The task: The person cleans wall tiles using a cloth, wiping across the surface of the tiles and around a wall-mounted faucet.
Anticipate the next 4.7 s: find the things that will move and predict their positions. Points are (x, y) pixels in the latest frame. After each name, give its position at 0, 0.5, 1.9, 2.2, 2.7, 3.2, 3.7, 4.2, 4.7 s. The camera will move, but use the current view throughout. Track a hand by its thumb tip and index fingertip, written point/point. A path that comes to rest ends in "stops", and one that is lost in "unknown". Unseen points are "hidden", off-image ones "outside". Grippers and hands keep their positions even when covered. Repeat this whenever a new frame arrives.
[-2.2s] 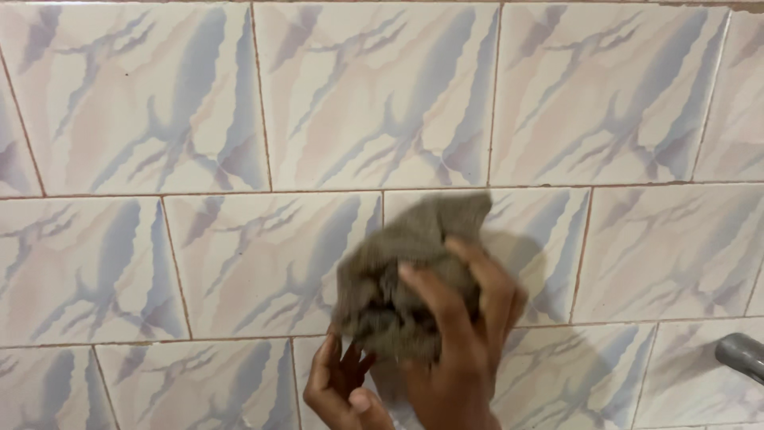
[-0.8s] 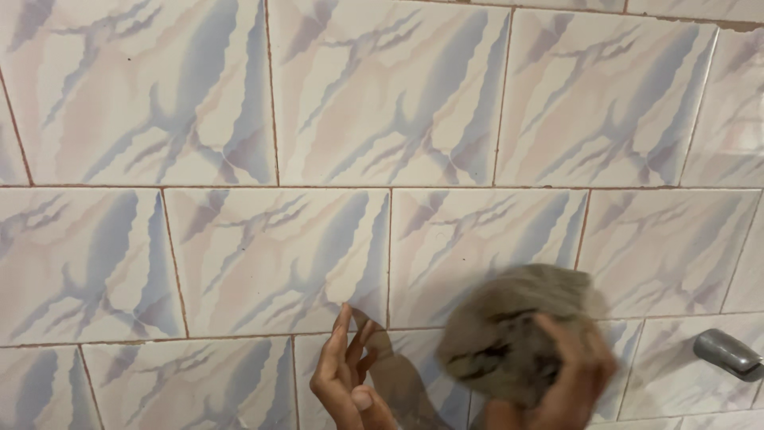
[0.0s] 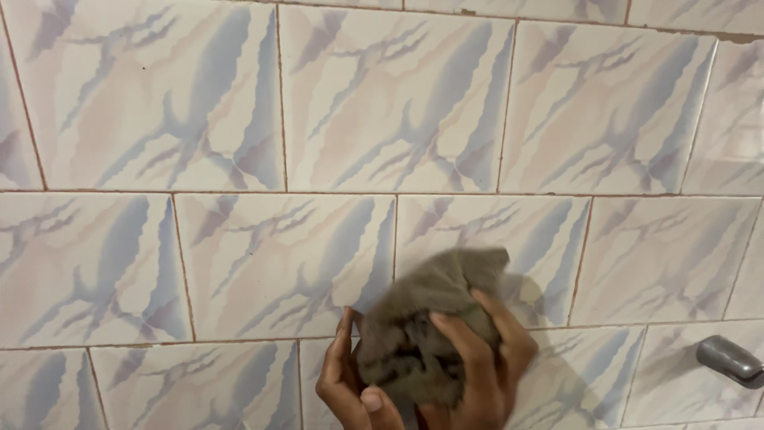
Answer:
grey-green cleaning cloth: (430, 327) (576, 298) (650, 384) (696, 355) (671, 287) (648, 236) (540, 324) (692, 294) (525, 288)
left hand: (371, 378)/(347, 331) (375, 375)/(350, 332) (512, 399)/(512, 371) (476, 377)/(472, 354) (481, 347)/(452, 322) (490, 317)/(460, 294) (424, 352)/(417, 320) (452, 339)/(453, 320) (473, 334)/(445, 296)
right hand: (421, 362)/(446, 319) (570, 336)/(604, 282) (687, 369)/outside (705, 349)/outside (623, 313)/(721, 284) (606, 289)/(692, 235) (569, 327)/(576, 301) (684, 303)/(725, 273) (567, 311)/(587, 275)

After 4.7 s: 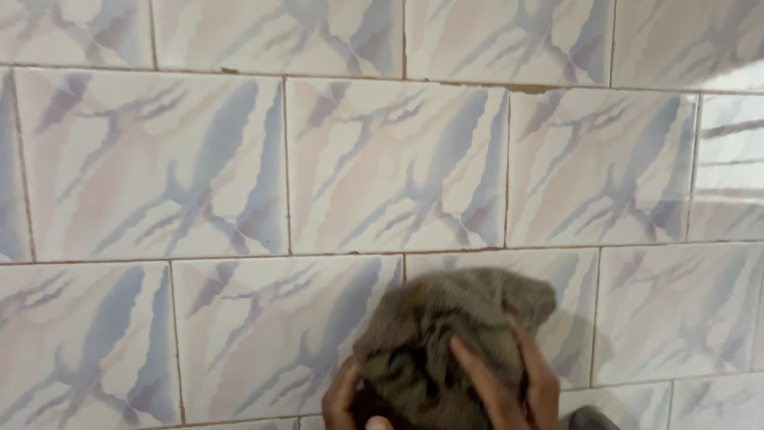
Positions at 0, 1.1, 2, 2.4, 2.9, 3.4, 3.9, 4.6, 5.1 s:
grey-green cleaning cloth: (444, 343) (172, 317) (116, 293) (105, 413) (148, 354) (61, 351) (175, 384) (70, 347) (159, 348)
left hand: (385, 399)/(368, 354) (82, 389)/(131, 344) outside/(19, 364) outside/(39, 368) outside/(23, 377) outside/(44, 366) outside/(34, 428) outside/(26, 413) (57, 414)/(40, 403)
right hand: (487, 368)/(507, 326) (171, 381)/(177, 328) (105, 350)/(122, 284) outside/(116, 407) (138, 413)/(154, 336) (49, 425)/(60, 346) outside/(183, 372) (56, 417)/(69, 348) (149, 405)/(163, 339)

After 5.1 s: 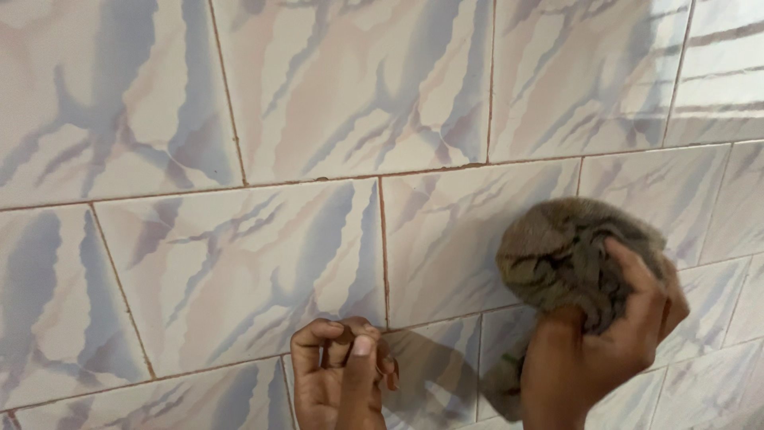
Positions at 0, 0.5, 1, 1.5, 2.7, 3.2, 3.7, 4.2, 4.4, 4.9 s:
grey-green cleaning cloth: (577, 260) (498, 238) (579, 279) (513, 215) (468, 274) (592, 252) (487, 253) (597, 271) (607, 223) (452, 279)
left hand: (367, 343)/(340, 336) (376, 337)/(329, 323) (387, 343)/(342, 334) (369, 343)/(370, 348) (338, 336)/(337, 353) (378, 336)/(364, 333) (382, 330)/(359, 322) (397, 334)/(379, 319) (396, 333)/(377, 315) (365, 333)/(337, 315)
right hand: (578, 312)/(607, 248) (507, 304)/(506, 241) (586, 336)/(612, 269) (519, 288)/(531, 212) (500, 338)/(504, 278) (590, 316)/(628, 241) (509, 322)/(508, 254) (601, 325)/(628, 264) (606, 280)/(637, 213) (479, 331)/(471, 289)

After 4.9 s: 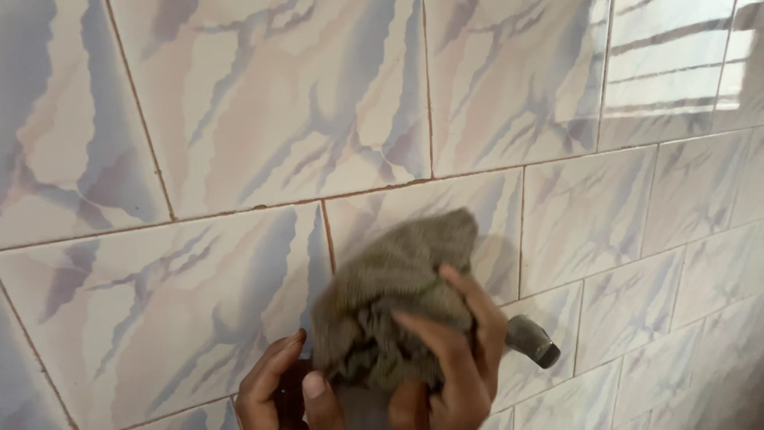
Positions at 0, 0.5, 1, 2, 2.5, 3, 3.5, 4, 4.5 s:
grey-green cleaning cloth: (392, 308) (517, 285) (397, 275) (455, 240) (453, 347) (667, 315) (742, 293) (689, 283) (750, 157)
left hand: (313, 368)/(285, 350) (319, 375)/(294, 354) (327, 374)/(304, 349) (337, 387)/(316, 357) (353, 396)/(322, 368) (532, 339)/(505, 324) (535, 319)/(519, 317) (549, 339)/(543, 341) unknown
right hand: (421, 360)/(411, 317) (512, 332)/(553, 272) (427, 335)/(424, 266) (478, 306)/(483, 226) (498, 401)/(478, 337) (690, 347)/(715, 291) (714, 298)/(738, 271) (736, 295)/(742, 274) (731, 195)/outside

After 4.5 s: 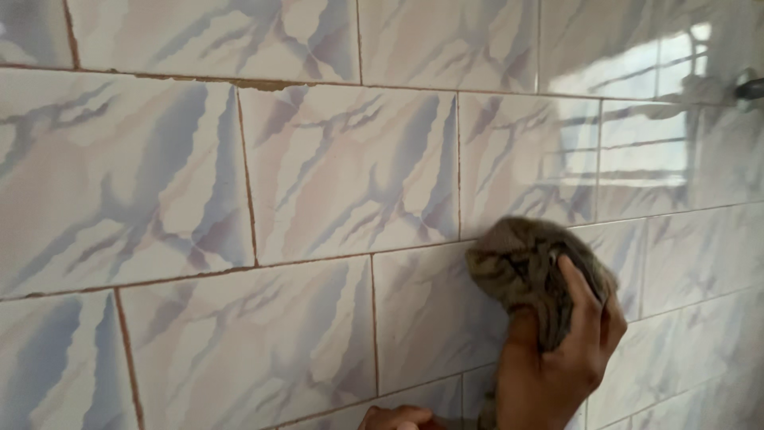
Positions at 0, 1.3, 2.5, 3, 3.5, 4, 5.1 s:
grey-green cleaning cloth: (537, 272) (508, 269) (483, 282) (501, 373) (498, 264) (495, 382) (506, 389)
right hand: (524, 312)/(565, 261) (509, 326)/(528, 262) (487, 341)/(492, 282) (502, 404)/(514, 377) (497, 319)/(503, 269) (497, 404)/(499, 388) (521, 407)/(519, 374)

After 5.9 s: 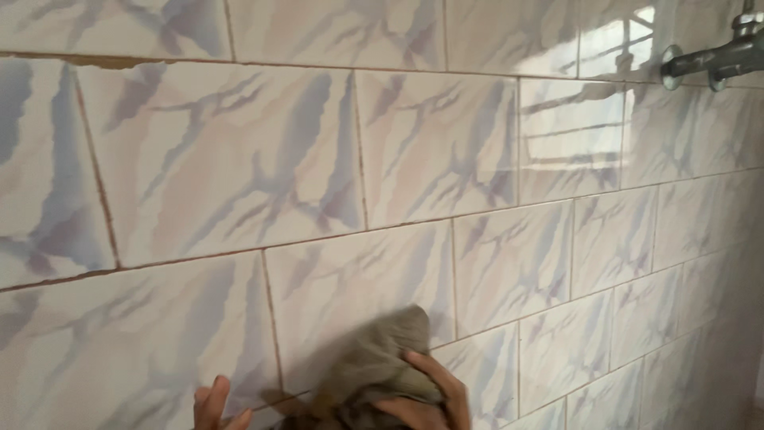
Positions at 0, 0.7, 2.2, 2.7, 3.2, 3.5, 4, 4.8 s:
grey-green cleaning cloth: (376, 376) (609, 248) (573, 259) (602, 260) (637, 265) (598, 290) (645, 216) (585, 237)
left hand: (260, 410)/(258, 401) (486, 358)/(454, 339) (587, 315)/(557, 273) (608, 288)/(608, 237) (651, 297)/(670, 250) (601, 311)/(611, 269) (630, 233)/(673, 187) (563, 265)/(603, 212)
right hand: (381, 397)/(387, 392) (597, 279)/(646, 243) (599, 287)/(630, 274) (682, 257)/(670, 240) (672, 216)/(693, 189) (669, 217)/(686, 190) (672, 220)/(684, 196) (664, 226)/(684, 203)

